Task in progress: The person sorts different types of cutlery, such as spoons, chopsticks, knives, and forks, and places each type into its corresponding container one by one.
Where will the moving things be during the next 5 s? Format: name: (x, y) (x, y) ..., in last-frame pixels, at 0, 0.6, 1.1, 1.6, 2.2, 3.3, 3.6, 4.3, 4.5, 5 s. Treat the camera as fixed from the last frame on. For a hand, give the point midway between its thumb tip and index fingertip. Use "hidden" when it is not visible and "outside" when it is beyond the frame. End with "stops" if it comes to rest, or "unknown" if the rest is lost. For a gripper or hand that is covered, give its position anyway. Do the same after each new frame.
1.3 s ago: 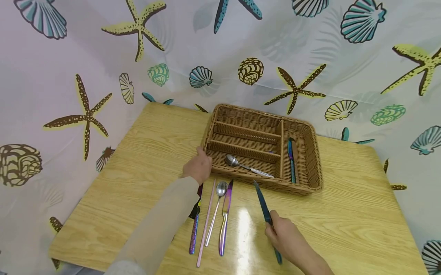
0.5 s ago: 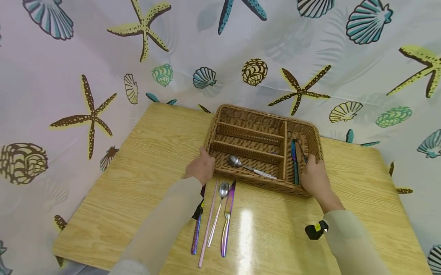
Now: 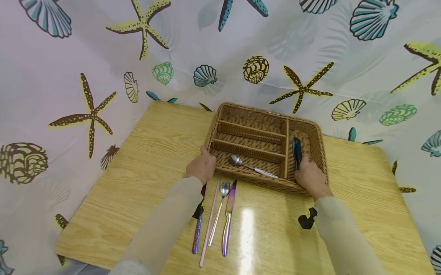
blue table knife: (300, 158) (290, 166) stops
iridescent knife with curved handle: (228, 216) (228, 216) (228, 216) (231, 217) (250, 220) (274, 214) (295, 184) (301, 159) (298, 159) (291, 160)
right hand: (298, 163) (288, 165) (238, 210) (234, 221) (254, 223) (272, 211) (292, 183) (299, 161) (297, 162) (295, 167)

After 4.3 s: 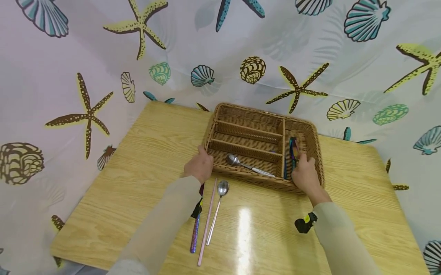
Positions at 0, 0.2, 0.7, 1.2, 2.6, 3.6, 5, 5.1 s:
iridescent knife with curved handle: (297, 158) (295, 158) (288, 159) stops
long silver spoon: (216, 211) (216, 211) (216, 211) (216, 211) (243, 208) (255, 169) (247, 165) (247, 165)
right hand: (295, 160) (293, 162) (291, 166) (230, 193) (247, 209) (258, 166) (225, 193) (221, 201)

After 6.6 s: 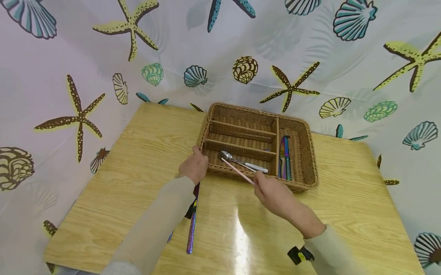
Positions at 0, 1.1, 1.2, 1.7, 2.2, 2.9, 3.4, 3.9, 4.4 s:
pink chopsticks: (256, 185) (258, 128) (257, 126) (252, 130) hidden hidden hidden hidden hidden
purple knife with textured handle: (194, 217) (194, 217) (194, 217) (194, 217) (194, 217) (194, 217) (193, 212) (201, 213) (217, 214)
left hand: (202, 150) (203, 150) (201, 150) (200, 151) (202, 151) (203, 150) (201, 151) (200, 162) (200, 162)
right hand: (254, 184) (257, 129) (255, 127) (247, 130) (248, 138) (211, 193) (199, 205) (204, 205) (217, 211)

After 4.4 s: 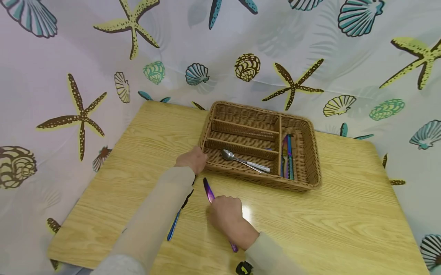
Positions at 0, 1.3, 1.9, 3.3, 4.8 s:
purple knife with textured handle: (218, 214) (293, 152) (293, 154) (289, 154) (289, 154)
blue fork: (179, 213) (179, 213) (179, 213) (179, 213) (228, 208)
right hand: (218, 210) (290, 149) (290, 156) (206, 194) (226, 199)

